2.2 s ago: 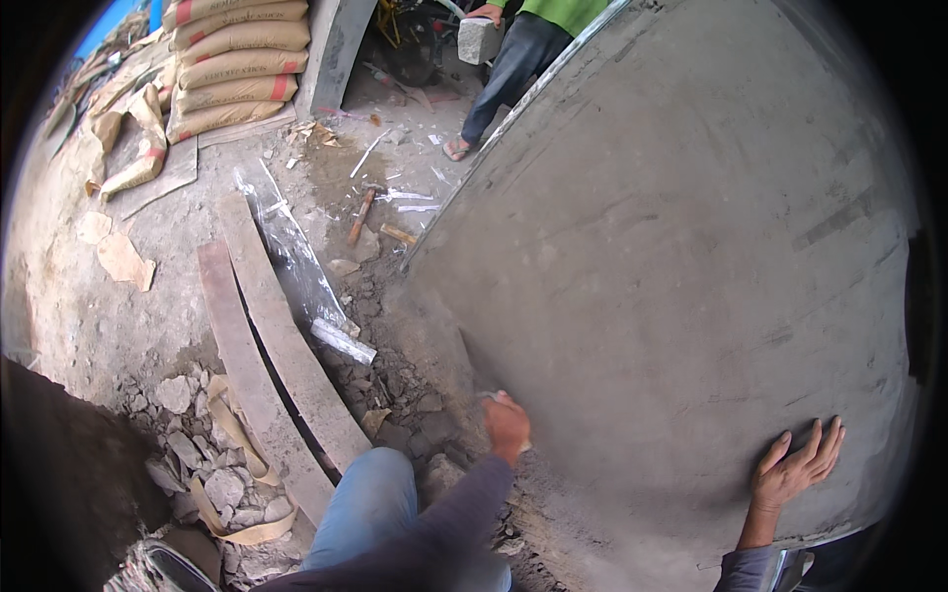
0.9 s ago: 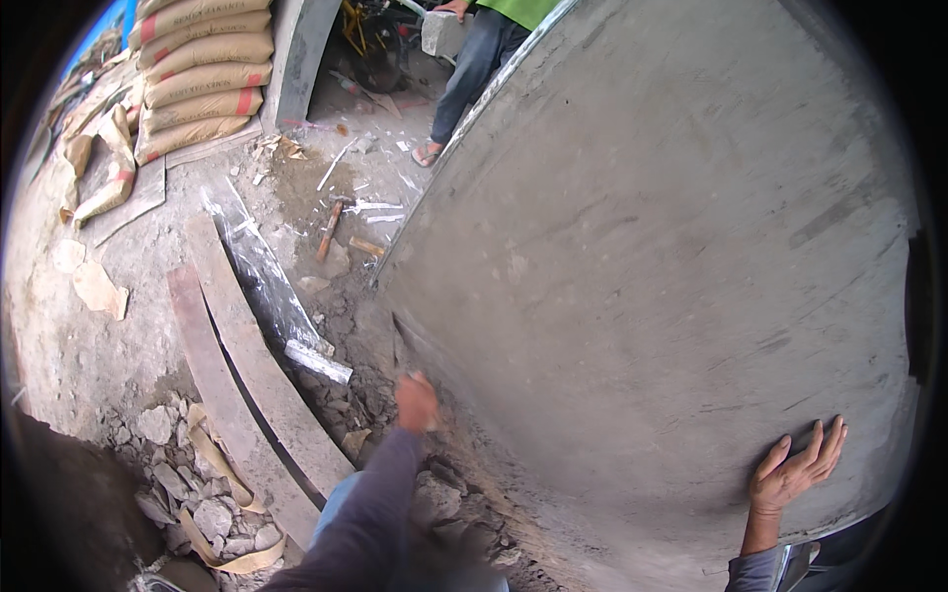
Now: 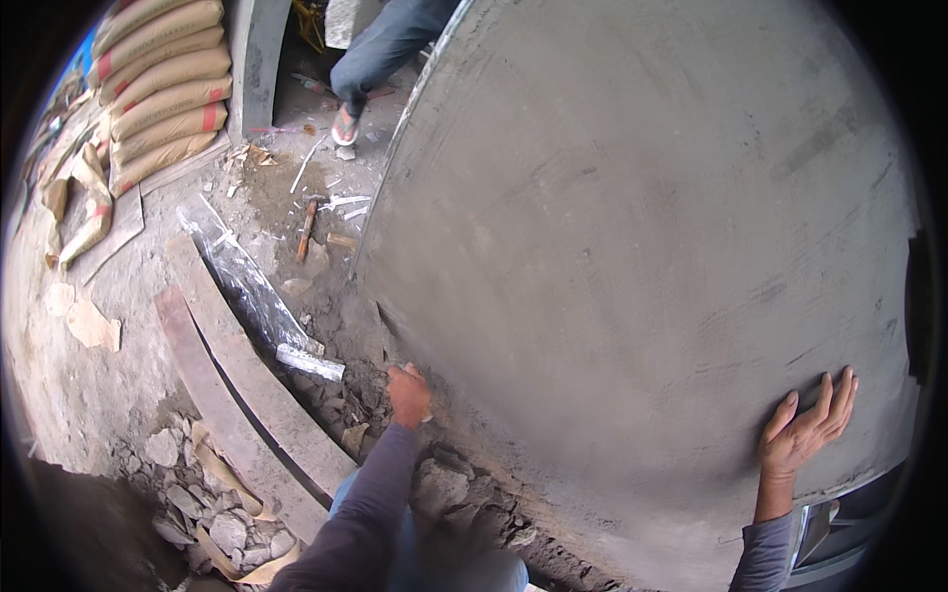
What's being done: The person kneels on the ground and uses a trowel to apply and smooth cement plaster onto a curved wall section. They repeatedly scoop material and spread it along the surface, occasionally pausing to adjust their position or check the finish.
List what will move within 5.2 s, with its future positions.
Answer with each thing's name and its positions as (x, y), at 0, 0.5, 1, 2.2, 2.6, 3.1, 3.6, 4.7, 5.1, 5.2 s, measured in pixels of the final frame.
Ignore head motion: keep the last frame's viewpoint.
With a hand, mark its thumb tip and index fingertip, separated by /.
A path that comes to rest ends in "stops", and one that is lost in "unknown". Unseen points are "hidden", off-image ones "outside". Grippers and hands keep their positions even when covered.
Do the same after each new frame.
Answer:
pointed steel trowel: (393, 340) (400, 352) (401, 358) (450, 419) (443, 417) (456, 423) (449, 409) (452, 407) (480, 434) (476, 432)
left hand: (416, 374)/(407, 383) (417, 369)/(407, 377) (409, 365)/(400, 374) (470, 429)/(460, 435) (463, 433)/(451, 438) (471, 438)/(460, 444) (464, 427)/(451, 429) (469, 430)/(455, 435) (490, 444)/(475, 445) (484, 441)/(471, 444)

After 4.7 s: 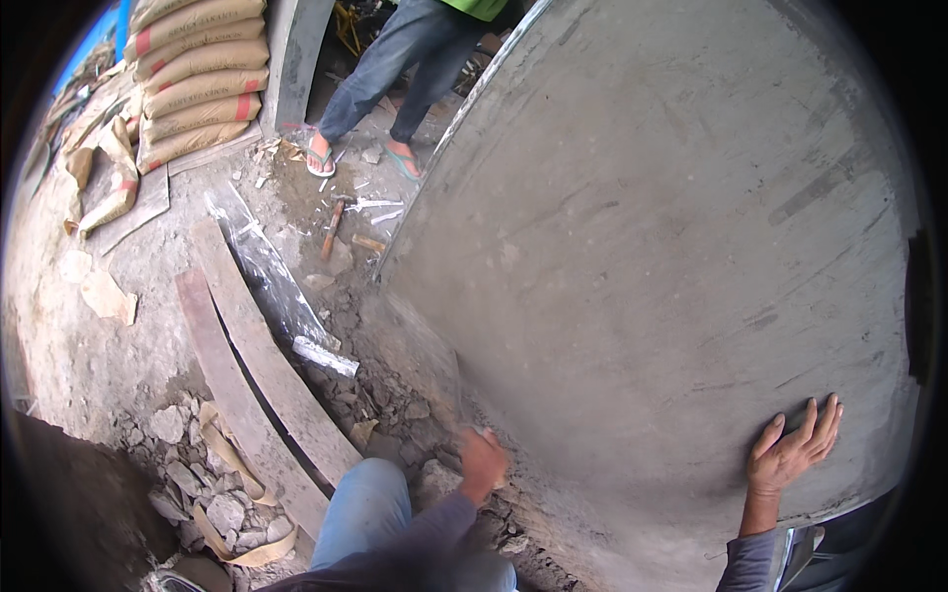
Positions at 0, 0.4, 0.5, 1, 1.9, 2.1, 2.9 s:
pointed steel trowel: (467, 397) (490, 424) (487, 422) (465, 392) (440, 376) (459, 430) outside
left hand: (481, 419)/(467, 423) (499, 435)/(484, 435) (493, 431)/(480, 434) (502, 429)/(495, 435) (459, 396)/(457, 403) (481, 457)/(472, 459) outside
right hand: (790, 417)/(819, 398) (782, 407)/(811, 390) (781, 408)/(810, 391) (788, 411)/(817, 393) (794, 408)/(825, 390) (809, 419)/(836, 400) outside

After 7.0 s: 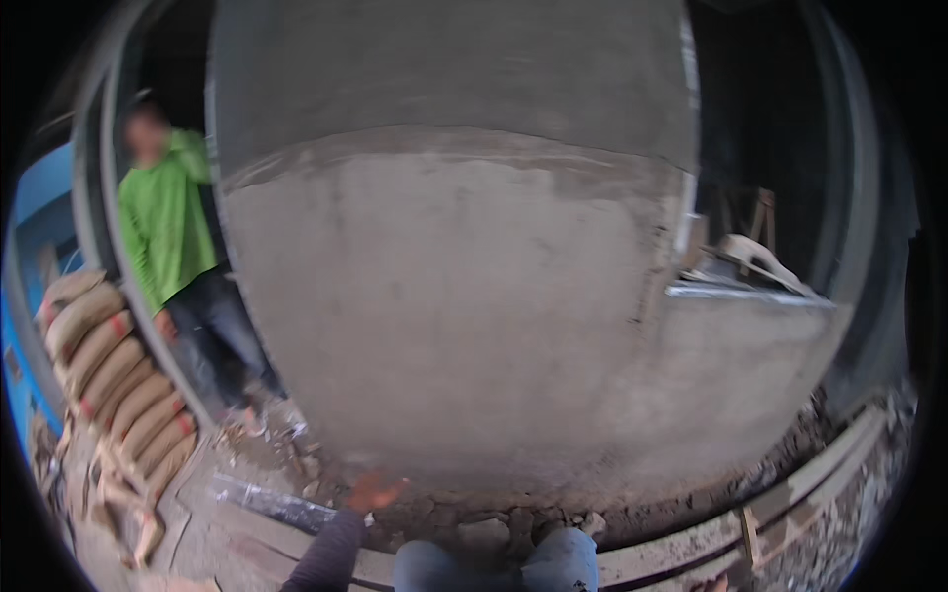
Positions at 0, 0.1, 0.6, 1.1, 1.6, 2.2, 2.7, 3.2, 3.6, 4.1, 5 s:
left hand: (394, 468)/(374, 452) (397, 557)/(379, 548) outside/(371, 591) (487, 532)/(468, 526) (517, 521)/(505, 521) (421, 590)/(392, 581) outside/(387, 585) outside/(376, 586) outside/(377, 586) outside/(376, 588) (412, 580)/(373, 570)
right hand: (702, 577)/(695, 576) (673, 579)/(662, 582) outside/(563, 587) (855, 499)/(846, 503) unknown

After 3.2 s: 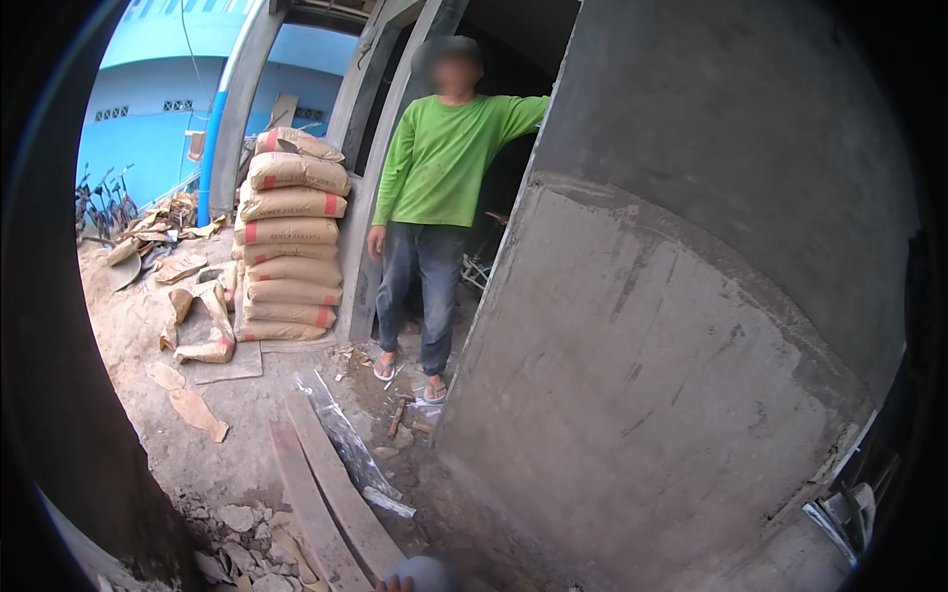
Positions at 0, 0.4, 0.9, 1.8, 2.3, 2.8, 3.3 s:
pointed steel trowel: hidden hidden hidden outside outside (513, 534) (478, 485)
left hand: outside/(406, 576) outside/(406, 576) outside/(403, 576) outside/(413, 562) outside/(505, 586) (411, 524)/(533, 515) (450, 530)/(425, 506)
right hand: outside outside outside outside outside (513, 560)/(523, 564) (482, 518)/(493, 517)

